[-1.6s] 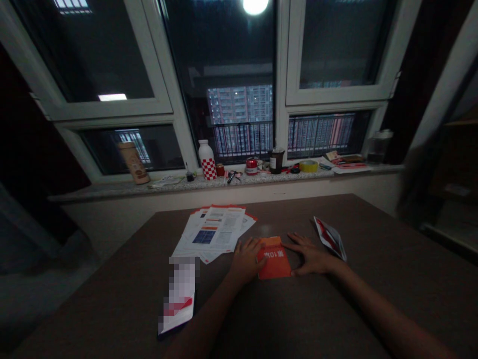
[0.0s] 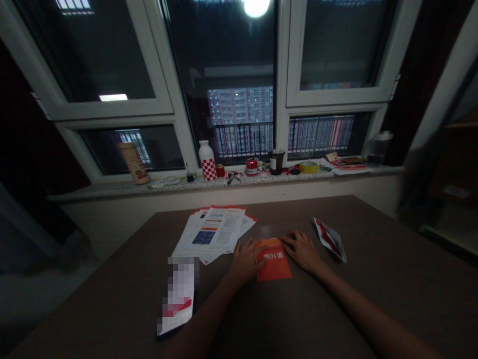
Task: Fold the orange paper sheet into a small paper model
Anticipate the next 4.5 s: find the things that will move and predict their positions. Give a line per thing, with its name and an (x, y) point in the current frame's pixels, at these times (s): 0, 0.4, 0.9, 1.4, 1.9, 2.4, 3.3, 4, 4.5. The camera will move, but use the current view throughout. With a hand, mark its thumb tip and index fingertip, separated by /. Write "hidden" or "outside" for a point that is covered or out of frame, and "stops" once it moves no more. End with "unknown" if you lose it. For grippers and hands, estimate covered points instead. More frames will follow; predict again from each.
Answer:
right hand: (284, 246)/(280, 238) (283, 247)/(280, 241) (284, 253)/(281, 242) (287, 265)/(282, 245) (292, 281)/(282, 246) (288, 257)/(287, 256) (284, 248)/(280, 238) (283, 250)/(281, 241) (287, 265)/(282, 244)

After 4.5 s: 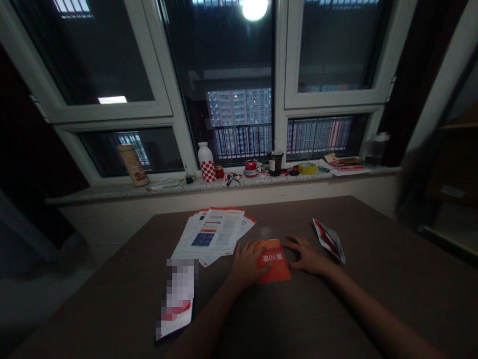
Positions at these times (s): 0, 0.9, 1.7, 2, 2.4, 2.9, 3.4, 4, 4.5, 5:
orange paper sheet: (272, 260) (272, 259) (272, 260) (272, 260) (272, 260) (272, 261) (272, 260) (272, 260) (275, 257) (276, 251)
right hand: (287, 267)/(281, 245) (288, 265)/(285, 261) (286, 250)/(279, 242) (288, 250)/(279, 239) (284, 247)/(280, 242) (284, 256)/(280, 242) (291, 278)/(281, 247) (292, 281)/(280, 250) (288, 263)/(280, 247) (292, 267)/(279, 248)

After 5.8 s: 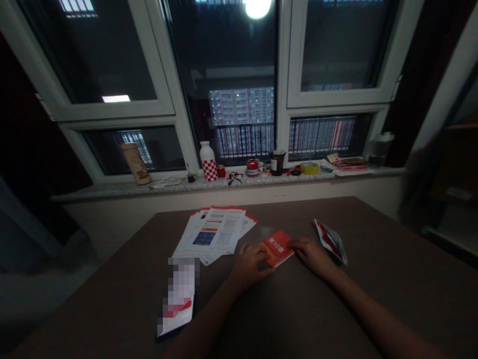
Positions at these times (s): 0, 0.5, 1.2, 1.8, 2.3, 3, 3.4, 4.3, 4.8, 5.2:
orange paper sheet: (276, 249) (278, 250) (272, 247) (270, 243) (268, 244) stops
left hand: (274, 273)/(273, 259) (266, 261)/(268, 258) (253, 246)/(257, 245) (260, 256)/(266, 250) (264, 260)/(269, 258) (271, 264)/(269, 263) (269, 259)/(268, 262) (270, 262)/(269, 264) (270, 260)/(270, 252) (271, 261)/(272, 255)
right hand: (295, 249)/(286, 247) (297, 247)/(288, 248) (281, 270)/(277, 257) (287, 271)/(283, 255) (289, 270)/(281, 255) (286, 250)/(287, 253) (285, 253)/(286, 252) (287, 251)/(286, 249) (288, 253)/(280, 244) (284, 257)/(276, 244)

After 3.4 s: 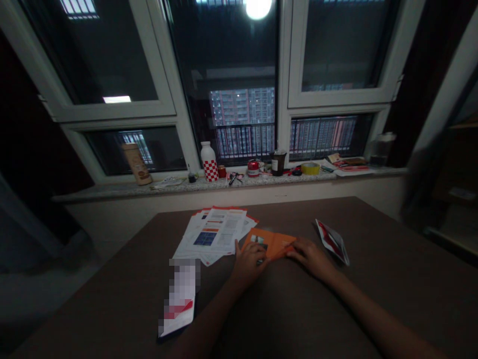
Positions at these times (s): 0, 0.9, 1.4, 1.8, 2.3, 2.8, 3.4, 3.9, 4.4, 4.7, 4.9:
left hand: (270, 260)/(269, 263) (271, 262)/(270, 265) (271, 261)/(271, 253) (272, 261)/(273, 255) (270, 261)/(272, 255) (270, 260)/(272, 257) (270, 260)/(272, 253) (267, 260)/(271, 254) stops
right hand: (287, 253)/(287, 252) (288, 251)/(288, 250) (289, 253)/(281, 244) (286, 257)/(277, 244) (283, 261)/(275, 250) (281, 264)/(274, 251) (281, 263)/(273, 253) (280, 264)/(272, 255) (283, 267)/(272, 259) stops

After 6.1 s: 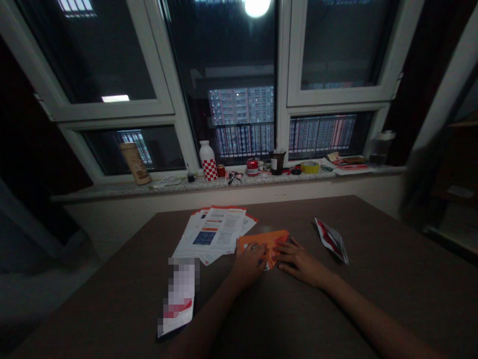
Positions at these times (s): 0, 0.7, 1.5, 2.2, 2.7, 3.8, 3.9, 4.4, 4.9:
right hand: (280, 268)/(271, 260) (280, 272)/(271, 263) (282, 274)/(272, 267) stops

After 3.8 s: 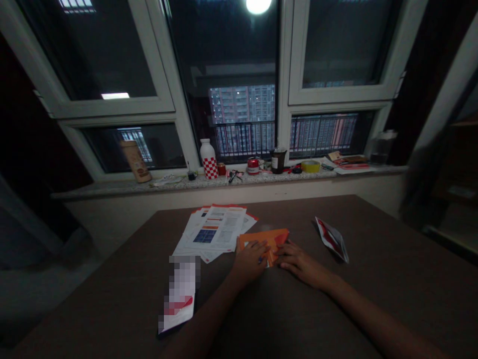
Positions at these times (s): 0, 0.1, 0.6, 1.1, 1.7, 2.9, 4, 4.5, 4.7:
right hand: (281, 267)/(274, 266) (281, 268)/(273, 267) (281, 269)/(272, 266) (282, 273)/(272, 268) (281, 270)/(271, 266) (280, 262)/(271, 257) (287, 247)/(286, 249) (284, 251)/(278, 247) (285, 249)/(280, 245)

